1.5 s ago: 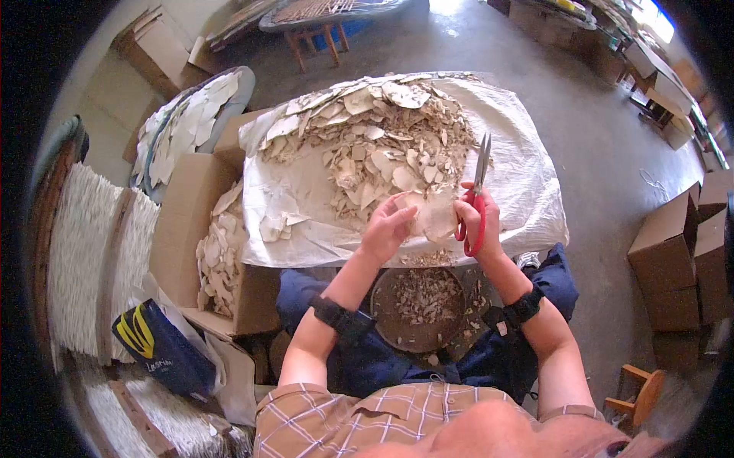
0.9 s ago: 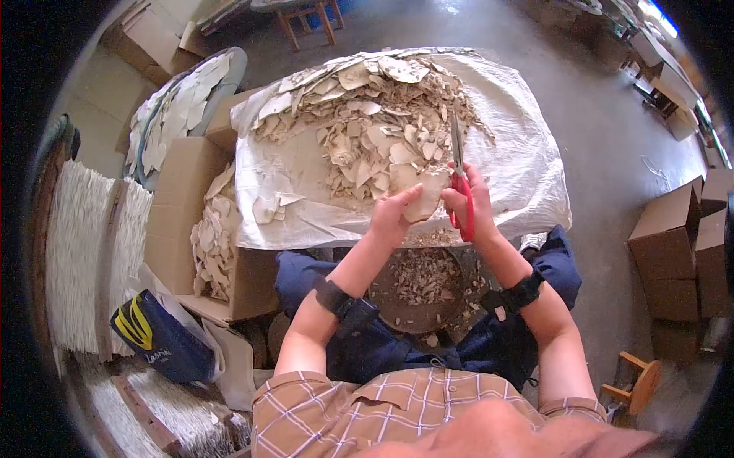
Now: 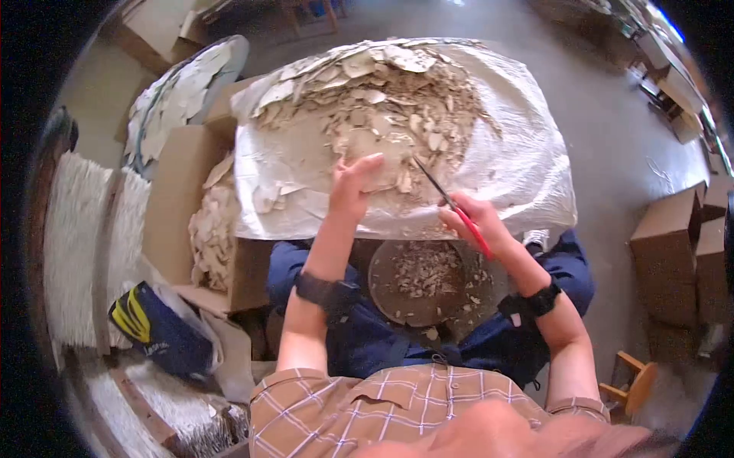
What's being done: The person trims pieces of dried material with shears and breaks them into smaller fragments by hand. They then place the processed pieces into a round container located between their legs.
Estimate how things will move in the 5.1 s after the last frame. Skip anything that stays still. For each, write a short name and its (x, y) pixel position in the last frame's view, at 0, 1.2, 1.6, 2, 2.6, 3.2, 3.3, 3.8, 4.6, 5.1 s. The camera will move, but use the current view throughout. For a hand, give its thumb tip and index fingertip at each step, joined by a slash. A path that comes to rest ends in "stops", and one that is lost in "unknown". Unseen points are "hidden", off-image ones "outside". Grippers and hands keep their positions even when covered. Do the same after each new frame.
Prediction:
red-handled shears: (452, 205) (463, 220) (461, 218) (479, 184) (466, 171) (467, 171) (465, 185) (456, 208) (454, 221) (460, 219)
broad rounded dried slice: (380, 156) (390, 160) (388, 161) (414, 169) (421, 172) (346, 141) (363, 136) (388, 168) (384, 181) (383, 183)
left hand: (377, 175)/(371, 155) (386, 160)/(384, 145) (384, 162)/(382, 147) (408, 167)/(403, 150) (415, 172)/(414, 157) (357, 142)/(350, 140) (347, 134)/(336, 127) (379, 157)/(372, 139) (383, 168)/(378, 151) (382, 167)/(378, 151)
right hand: (441, 212)/(442, 208) (455, 232)/(459, 228) (454, 227)/(464, 217) (453, 196)/(461, 176) (448, 192)/(446, 181) (453, 196)/(452, 179) (451, 207)/(453, 189) (443, 223)/(456, 200) (439, 228)/(453, 216) (448, 228)/(460, 219)

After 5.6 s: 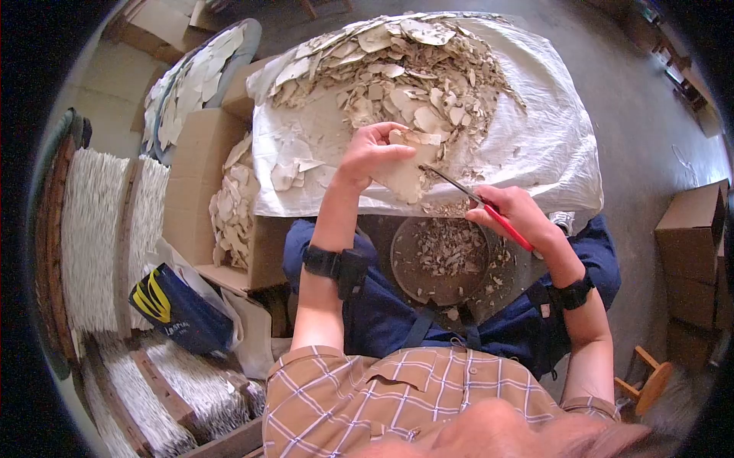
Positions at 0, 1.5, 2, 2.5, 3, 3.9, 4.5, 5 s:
red-handled shears: (479, 202) (502, 160) (511, 154) stops
broad rounded dried slice: (408, 165) (411, 138) (442, 153) (452, 159) (447, 153) (459, 165) (462, 181) (454, 167)
left hand: (410, 151)/(409, 131) (403, 122)/(397, 110) (438, 141)/(434, 123) (446, 149)/(449, 133) (444, 146)/(442, 128) (457, 160)/(453, 138) (457, 175)/(459, 151) (450, 156)/(452, 135)
right hand: (471, 216)/(485, 205) (508, 171)/(512, 161) (473, 149)/(466, 149) (474, 159)/(466, 164) (472, 159)/(463, 160) (477, 168)/(471, 170) (480, 183)/(471, 183) (478, 169)/(465, 168)

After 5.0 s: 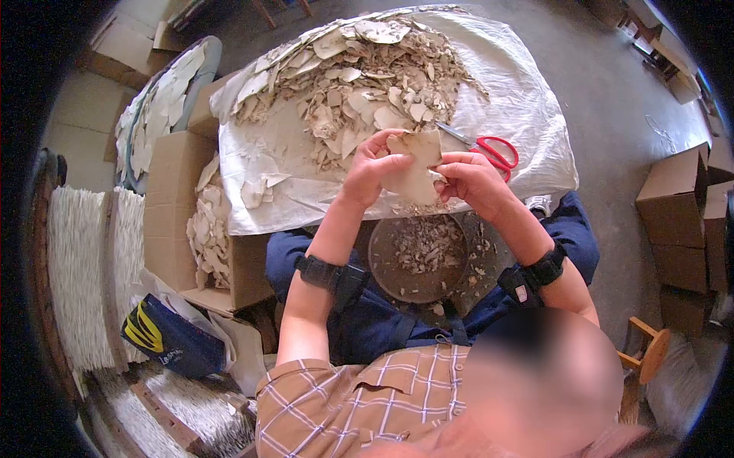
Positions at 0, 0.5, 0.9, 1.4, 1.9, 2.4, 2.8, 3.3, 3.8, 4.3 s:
red-handled shears: (475, 145) (475, 145) (475, 145) (475, 145) (475, 145) (471, 145) (472, 147) (452, 183) (454, 198) (465, 178)
broad rounded dried slice: (414, 166) (412, 163) (404, 160) (376, 137) (392, 124) (366, 131) (369, 139) (363, 148) (375, 154) (374, 154)
left hand: (408, 156)/(409, 133) (406, 156)/(403, 132) (394, 151)/(391, 124) (368, 133)/(361, 116) (387, 134)/(376, 115) (366, 133)/(359, 123) (374, 140)/(371, 127) (374, 155)/(372, 139) (391, 170)/(387, 153) (385, 167)/(382, 148)
right hand: (439, 165)/(426, 165) (432, 171)/(426, 172) (429, 168)/(421, 170) (426, 163)/(431, 168) (420, 158)/(421, 172) (481, 163)/(477, 143) (491, 163)/(486, 137) (443, 200)/(453, 174) (446, 210)/(453, 187) (452, 190)/(456, 173)

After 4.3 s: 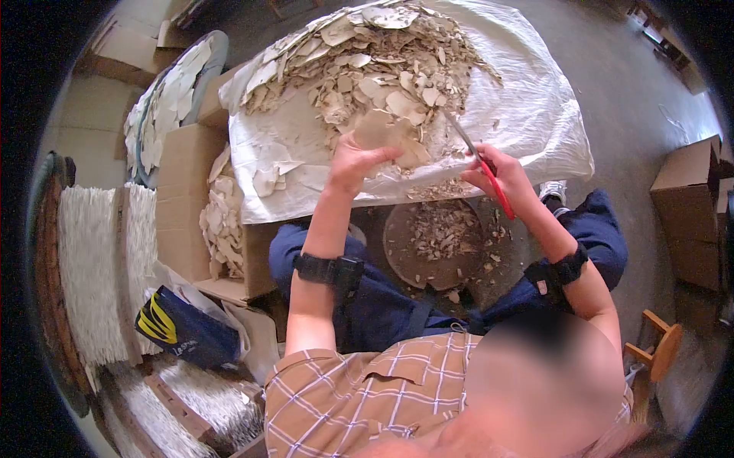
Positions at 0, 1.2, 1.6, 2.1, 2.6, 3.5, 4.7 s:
red-handled shears: (481, 161) (458, 151) (453, 174) (460, 183) (468, 162) (475, 139) (511, 120)
broad rounded dried slice: (387, 137) (369, 126) (361, 126) (369, 130) (364, 122) (423, 152) hidden
left hand: (399, 151)/(395, 131) (376, 119)/(375, 111) (371, 119)/(366, 108) (382, 133)/(380, 111) (380, 127)/(374, 112) (425, 162)/(432, 144) (367, 136)/(352, 131)
right hand: (467, 173)/(471, 156) (446, 159)/(453, 158) (447, 184)/(448, 188) (452, 198)/(465, 192) (455, 171)/(466, 160) (453, 164)/(442, 151) (496, 128)/(508, 118)

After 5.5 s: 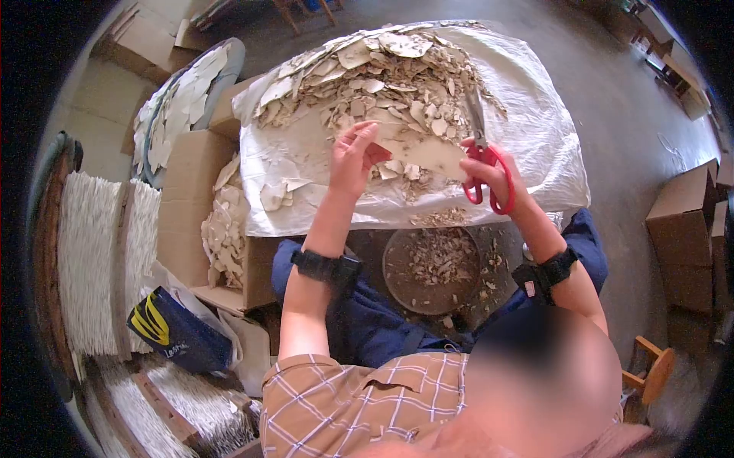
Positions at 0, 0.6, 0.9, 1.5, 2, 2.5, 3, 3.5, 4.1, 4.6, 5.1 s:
red-handled shears: (482, 147) (456, 185) (445, 205) (444, 205) (442, 203) (441, 203) (441, 201) (445, 204) (442, 202) (439, 200) (436, 198)
long narrow dried slice: (419, 151) (368, 153) (371, 156) (370, 153) (377, 159) (377, 156) (377, 157) (376, 154) (391, 161) (391, 159) (378, 158)
left hand: (370, 128)/(374, 124) (346, 132)/(353, 131) (350, 129)/(360, 130) (349, 128)/(355, 134) (364, 132)/(365, 135) (359, 133)/(363, 137) (359, 133)/(364, 138) (360, 129)/(364, 134) (373, 133)/(379, 141) (365, 130)/(377, 140) (352, 131)/(363, 135)
right hand: (464, 161)/(465, 146) (442, 194)/(449, 181) (430, 220)/(440, 193) (435, 214)/(446, 201) (427, 217)/(445, 198) (427, 217)/(442, 198) (431, 211)/(447, 198) (429, 216)/(442, 196) (427, 209)/(442, 204) (428, 208)/(442, 200) (428, 210)/(436, 205)

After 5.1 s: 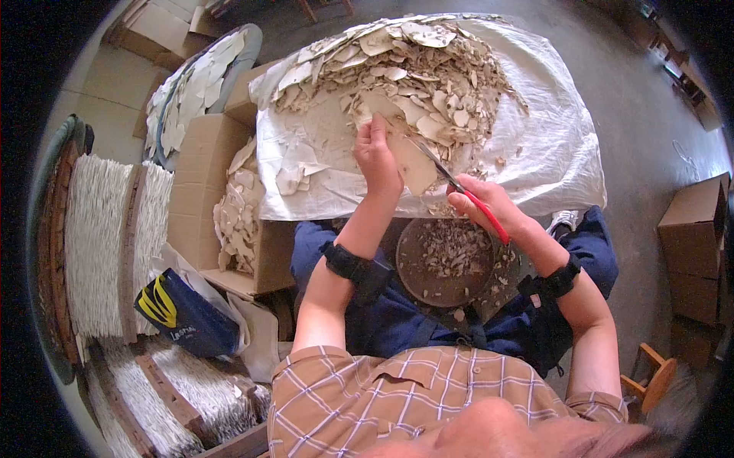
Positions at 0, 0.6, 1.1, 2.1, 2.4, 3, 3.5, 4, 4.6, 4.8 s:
red-handled shears: (459, 188) (463, 192) (467, 193) (488, 184) (484, 184) (488, 172) (511, 149) (526, 161) stops
long narrow dried slice: (401, 144) (422, 157) (391, 143) (413, 157) (412, 158) (415, 152) (386, 148) (446, 165) (468, 189) (467, 192)
left hand: (377, 116)/(387, 121) (406, 125)/(407, 132) (372, 108)/(379, 120) (423, 131)/(424, 135) (427, 133)/(426, 138) (423, 125)/(420, 134) (373, 105)/(378, 109) (434, 132)/(436, 132) (458, 150)/(471, 150) (457, 149)/(471, 152)
right hand: (450, 200)/(458, 195) (446, 199)/(462, 192) (459, 203)/(466, 203) (474, 194)/(494, 189) (471, 194)/(490, 189) (476, 184)/(493, 170) (515, 163)/(519, 156) (475, 156)/(473, 149) (476, 157)/(468, 163) (478, 160)/(471, 167)

